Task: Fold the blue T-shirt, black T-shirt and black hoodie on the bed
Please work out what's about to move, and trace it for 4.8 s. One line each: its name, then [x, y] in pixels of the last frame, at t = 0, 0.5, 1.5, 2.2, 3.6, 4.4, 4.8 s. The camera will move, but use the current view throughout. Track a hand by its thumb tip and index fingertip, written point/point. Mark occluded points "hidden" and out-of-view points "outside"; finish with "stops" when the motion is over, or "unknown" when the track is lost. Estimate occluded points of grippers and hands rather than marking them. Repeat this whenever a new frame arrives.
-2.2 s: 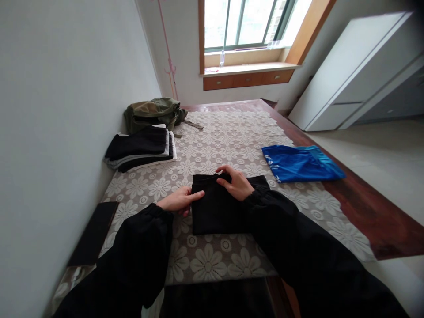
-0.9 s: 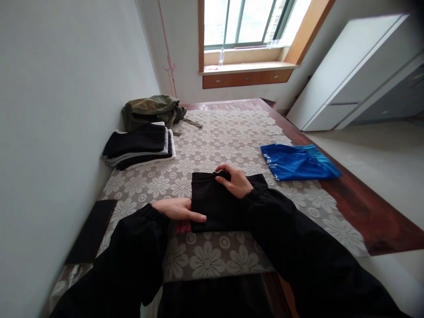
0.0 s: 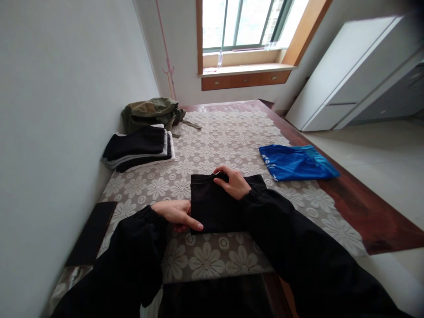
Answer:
folded black T-shirt: [221, 206] [221, 205] [220, 203] [216, 206] [212, 170] [207, 171] [207, 172]
left hand: [205, 231]/[186, 229] [208, 205]/[191, 213] [203, 185]/[202, 195] [208, 187]/[206, 184] [187, 171]/[183, 162] [190, 178]/[184, 166] [187, 177]/[184, 166]
right hand: [215, 180]/[213, 174] [215, 179]/[214, 174] [217, 177]/[215, 172] [210, 195]/[202, 188] unknown

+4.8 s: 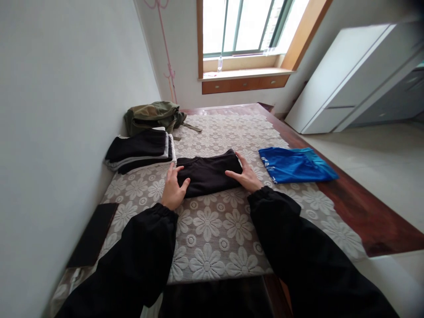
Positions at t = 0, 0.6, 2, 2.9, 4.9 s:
folded black T-shirt: [208, 174] [209, 172] [210, 174] [281, 140] [305, 139]
left hand: [188, 179]/[185, 168] [212, 207]/[220, 192] [192, 186]/[200, 179] [192, 187]/[193, 175] [192, 187]/[191, 175]
right hand: [227, 172]/[234, 152] [227, 174]/[233, 152] [227, 173]/[233, 152] [300, 129]/[304, 99] [341, 128]/[352, 109]

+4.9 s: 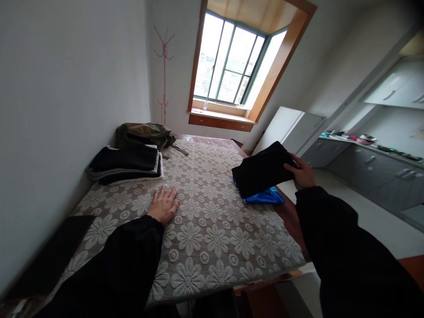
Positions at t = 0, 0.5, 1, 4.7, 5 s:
folded black T-shirt: [264, 170] [262, 187] [261, 188] [269, 187] [269, 187]
black hoodie with red logo: [125, 159] [125, 159] [125, 159] [181, 190] [184, 185]
right hand: [282, 166]/[287, 156] [279, 182]/[281, 176] [279, 188]/[280, 182] [190, 207]/[187, 201] [203, 189]/[203, 180]

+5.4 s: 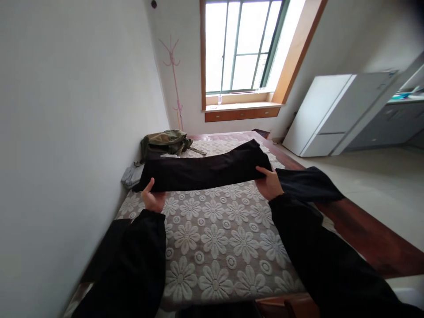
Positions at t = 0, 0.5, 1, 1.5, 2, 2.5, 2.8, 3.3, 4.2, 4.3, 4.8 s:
black hoodie with red logo: [207, 171] [210, 182] [210, 182] [210, 183] [209, 183] [210, 181] [211, 182] [213, 182] [213, 203] stops
left hand: [153, 178]/[159, 175] [169, 184]/[163, 180] [166, 185]/[167, 179] [170, 186]/[170, 180] [174, 187]/[172, 180] [167, 183]/[166, 178] [170, 184]/[167, 179] [168, 188]/[170, 177] [164, 186]/[162, 185] [166, 187]/[163, 185] [171, 189]/[174, 181]
right hand: [254, 170]/[257, 162] [253, 180]/[259, 170] [253, 183]/[251, 174] [254, 181]/[252, 176] [250, 184]/[248, 179] [255, 179]/[254, 174] [252, 182]/[255, 178] [259, 179]/[256, 176] [258, 184]/[258, 184] [257, 187]/[256, 184] [252, 189]/[252, 179]

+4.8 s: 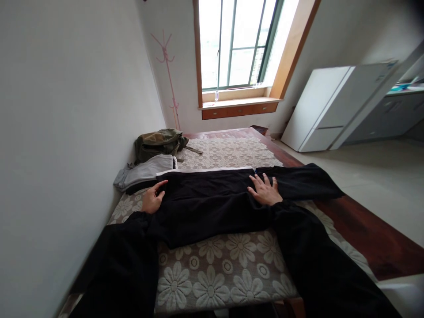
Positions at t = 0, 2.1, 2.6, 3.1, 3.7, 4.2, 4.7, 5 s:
black hoodie with red logo: [209, 204] hidden hidden [216, 281] [215, 251] [212, 246] stops

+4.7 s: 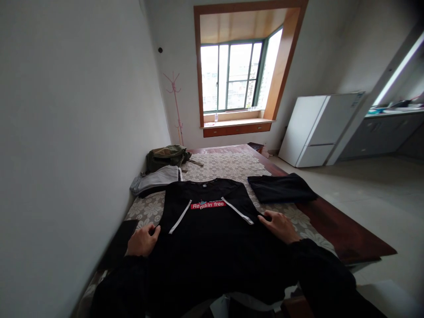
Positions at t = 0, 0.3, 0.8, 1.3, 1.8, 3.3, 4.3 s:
left hand: [158, 227]/[156, 235] [158, 227]/[156, 231] [158, 228]/[160, 219] [183, 202]/[178, 195] [184, 196]/[173, 191] [181, 202]/[175, 194] [199, 216]/[192, 205]
right hand: [259, 216]/[263, 221] [256, 220]/[252, 208] [250, 220]/[244, 216] [227, 197]/[232, 189] [226, 191]/[235, 183] [232, 197]/[238, 189] [223, 218]/[223, 205]

